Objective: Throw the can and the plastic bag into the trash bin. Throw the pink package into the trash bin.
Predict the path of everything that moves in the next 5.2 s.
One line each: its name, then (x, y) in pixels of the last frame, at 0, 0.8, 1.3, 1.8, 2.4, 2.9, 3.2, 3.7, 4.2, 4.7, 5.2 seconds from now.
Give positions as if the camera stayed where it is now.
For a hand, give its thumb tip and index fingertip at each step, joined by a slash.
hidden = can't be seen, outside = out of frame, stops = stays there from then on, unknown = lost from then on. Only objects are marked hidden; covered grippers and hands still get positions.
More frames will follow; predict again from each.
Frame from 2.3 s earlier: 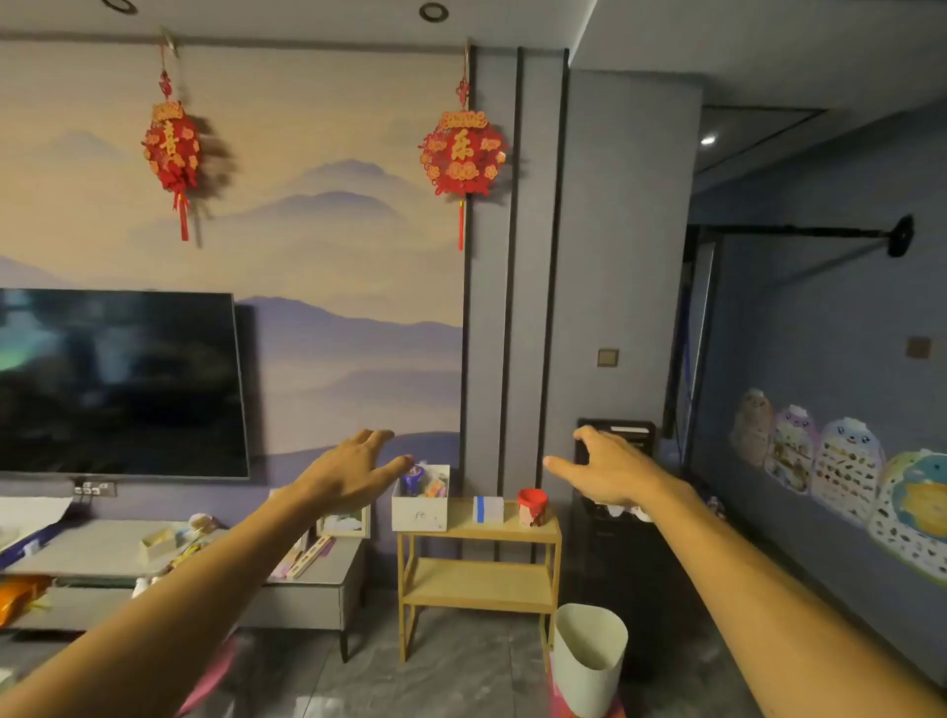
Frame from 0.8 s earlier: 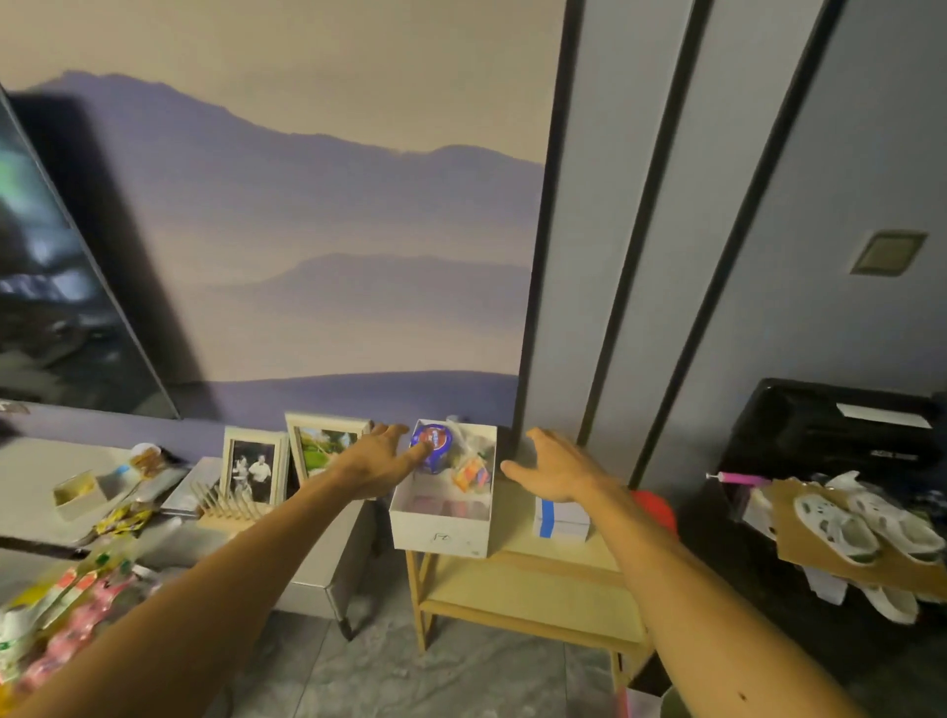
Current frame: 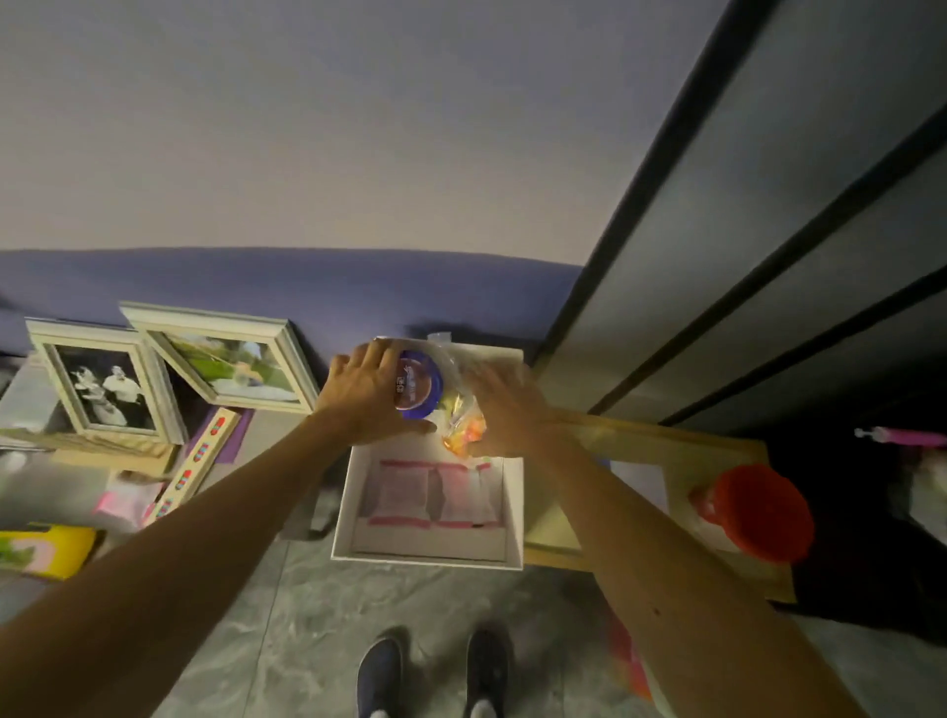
blue snack can: (416, 385) (394, 338) (684, 423) outside (778, 696) (727, 682) (707, 683) stops
clear plastic snack bag: (462, 416) (505, 367) (910, 537) outside outside (738, 716) stops
left hand: (436, 428)/(408, 347) (421, 377)/(370, 281) (741, 486)/(726, 342) outside outside/(811, 672) outside/(768, 667) outside/(892, 687) outside unknown
right hand: (459, 450)/(468, 369) (506, 360)/(533, 344) outside outside outside outside outside unknown

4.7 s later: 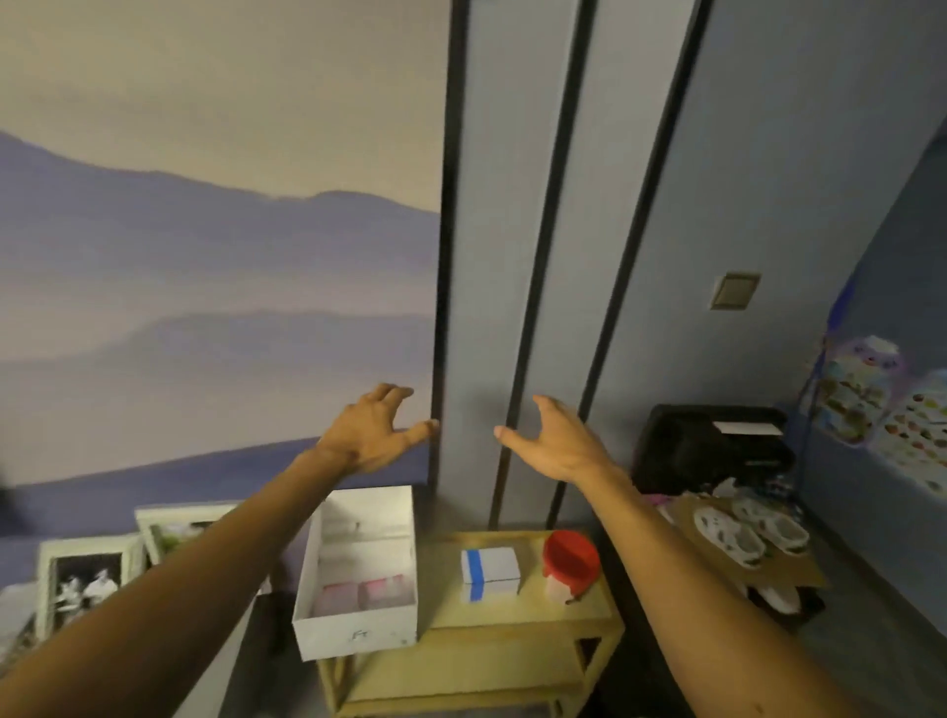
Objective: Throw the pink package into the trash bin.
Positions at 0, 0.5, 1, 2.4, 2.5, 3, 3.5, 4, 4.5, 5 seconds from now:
pink packet: (339, 598) (339, 598) (339, 598) (429, 444) (480, 446) (736, 582) (713, 711) outside hidden hidden
pink packet: (383, 592) (383, 592) (383, 592) (480, 446) (533, 455) (817, 627) outside outside outside hidden
left hand: (439, 417)/(411, 390) (348, 461)/(328, 436) (365, 585)/(336, 564) (431, 479)/(424, 430) (479, 481)/(474, 429) (731, 621)/(725, 546) outside/(711, 692) outside (747, 699)/(735, 646) (722, 543)/(698, 488)
right hand: (495, 427)/(538, 389) (379, 473)/(411, 442) (369, 561)/(396, 548) (469, 465)/(494, 437) (520, 471)/(547, 445) (775, 633)/(829, 621) outside outside outside (771, 565)/(814, 540)

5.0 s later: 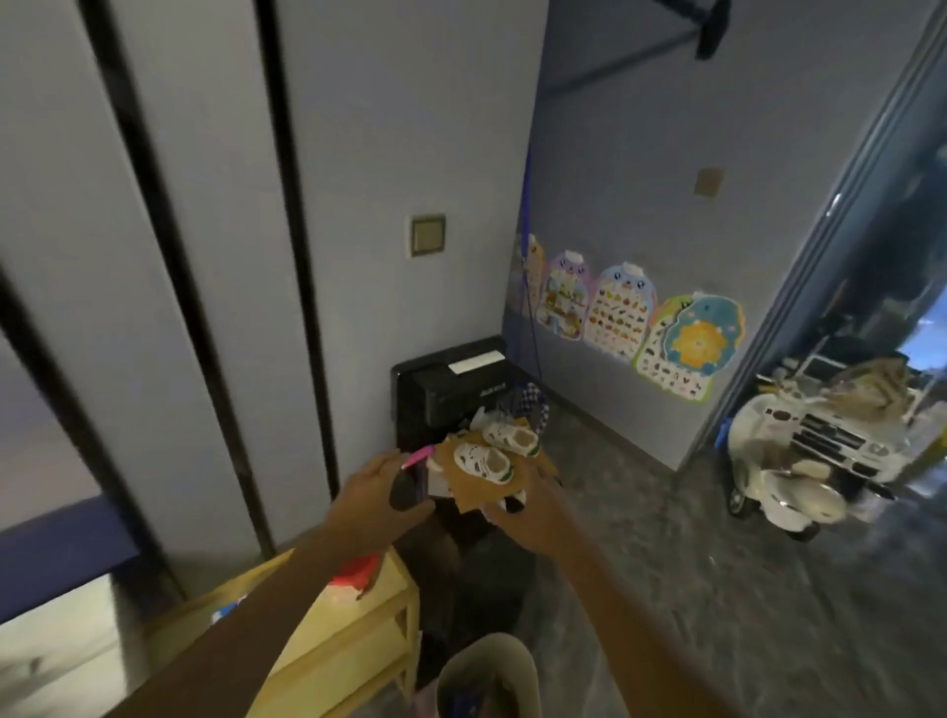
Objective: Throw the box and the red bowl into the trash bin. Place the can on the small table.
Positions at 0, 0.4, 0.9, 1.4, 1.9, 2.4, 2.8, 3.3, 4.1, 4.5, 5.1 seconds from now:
small white box with blue stripe: (226, 611) (226, 611) (226, 611) (226, 611) (274, 572) (400, 544) (483, 602) (474, 668) (493, 654) hidden hidden
red bowl: (355, 573) (355, 573) (355, 573) (338, 558) (350, 535) (467, 533) (530, 605) (513, 676) (497, 681) (497, 681) hidden
left hand: (433, 502)/(413, 452) (270, 514)/(233, 476) (252, 552)/(204, 529) (291, 621)/(257, 583) (285, 596)/(258, 554) (403, 571)/(383, 519) (485, 628)/(470, 574) (485, 688)/(454, 651) (486, 592)/(468, 548) (486, 443)/(456, 383) (311, 390)/(279, 318)
right hand: (481, 500)/(516, 456) (347, 503)/(379, 446) (310, 531)/(321, 477) (326, 595)/(330, 530) (333, 572)/(348, 505) (443, 563)/(478, 492) (502, 636)/(540, 570) (486, 688)/(528, 656) (527, 605)/(576, 562) (566, 465)/(626, 426) (432, 374)/(471, 341)

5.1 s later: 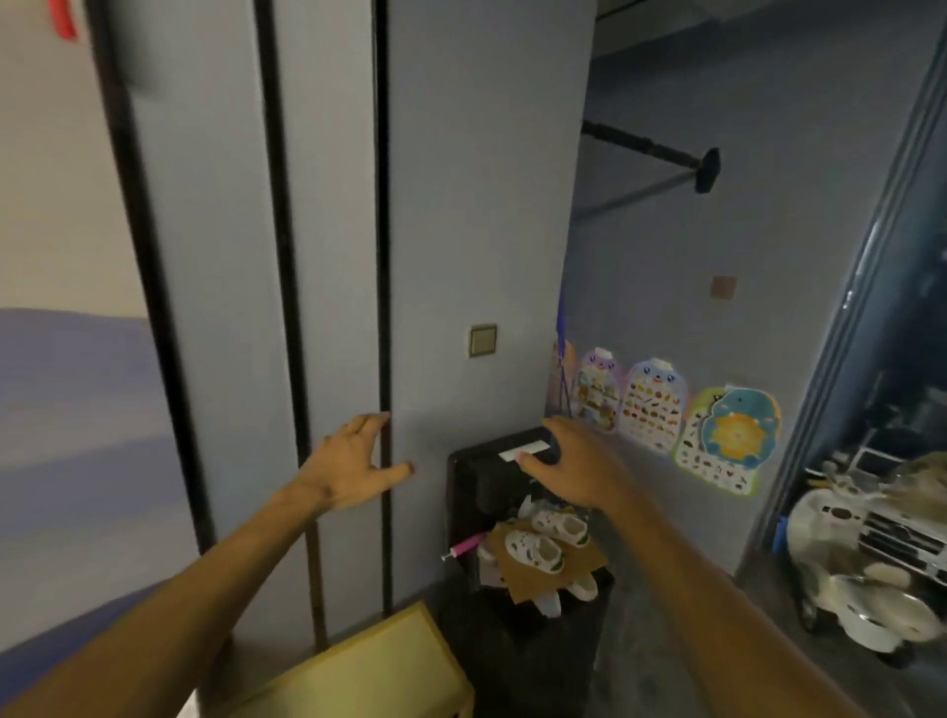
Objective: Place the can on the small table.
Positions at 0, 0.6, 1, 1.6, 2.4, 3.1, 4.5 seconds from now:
left hand: (416, 463)/(387, 407) outside unknown
right hand: (512, 451)/(537, 425) (207, 592)/(244, 495) outside unknown

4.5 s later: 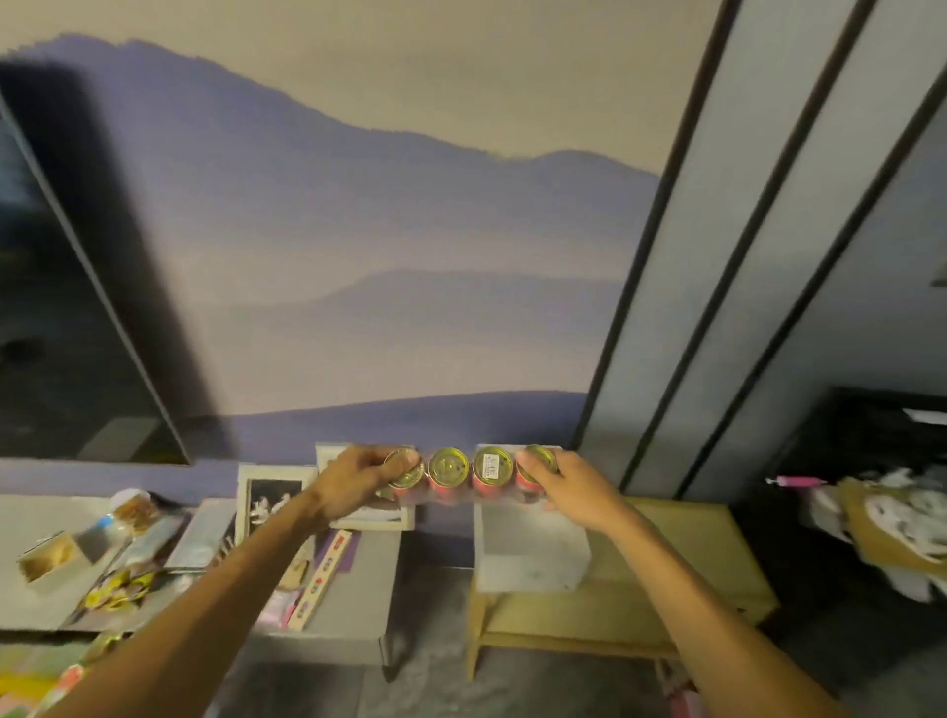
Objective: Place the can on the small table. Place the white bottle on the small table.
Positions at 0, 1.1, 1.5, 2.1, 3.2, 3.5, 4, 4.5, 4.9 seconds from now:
pack of four pink cans: (471, 474) (662, 475) (624, 498) (607, 498) (613, 506) stops
left hand: (412, 457)/(421, 462) (628, 460)/(623, 460) (587, 493)/(598, 487) (576, 489)/(583, 488) (645, 342)/(586, 315) (555, 405)/(483, 369) outside outside outside
right hand: (516, 449)/(509, 459) (688, 469)/(683, 472) (644, 491)/(642, 498) (627, 491)/(622, 497) (734, 341)/(745, 312) (643, 376)/(640, 329) (252, 565)/(271, 439) outside outside/(6, 612)

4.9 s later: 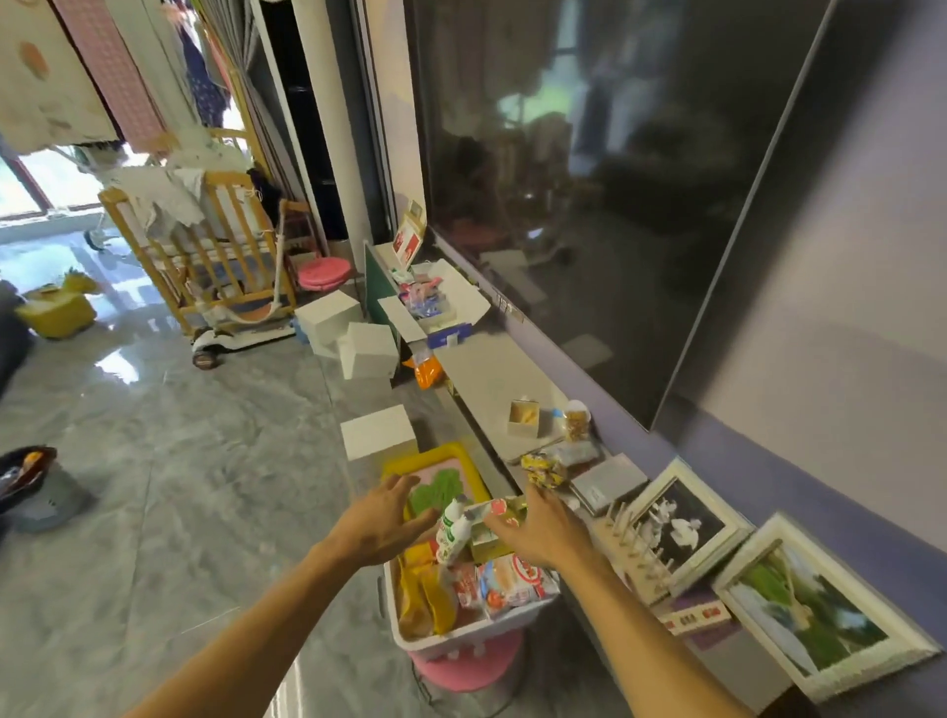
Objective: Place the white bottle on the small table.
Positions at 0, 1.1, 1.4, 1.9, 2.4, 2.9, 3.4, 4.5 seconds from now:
white bottle with green label: (448, 520) (458, 517) (450, 501) (487, 374) (589, 366) outside hidden hidden
white bottle with green label: (454, 540) (462, 532) (467, 521) (530, 412) (667, 431) hidden hidden hidden
left hand: (445, 506)/(421, 477) (451, 534)/(455, 509) (445, 520)/(451, 494) (487, 405)/(495, 376) (593, 405)/(625, 354) outside unknown
right hand: (483, 510)/(529, 472) (441, 533)/(472, 535) (451, 527)/(477, 517) (516, 421)/(554, 412) (649, 424)/(741, 408) unknown

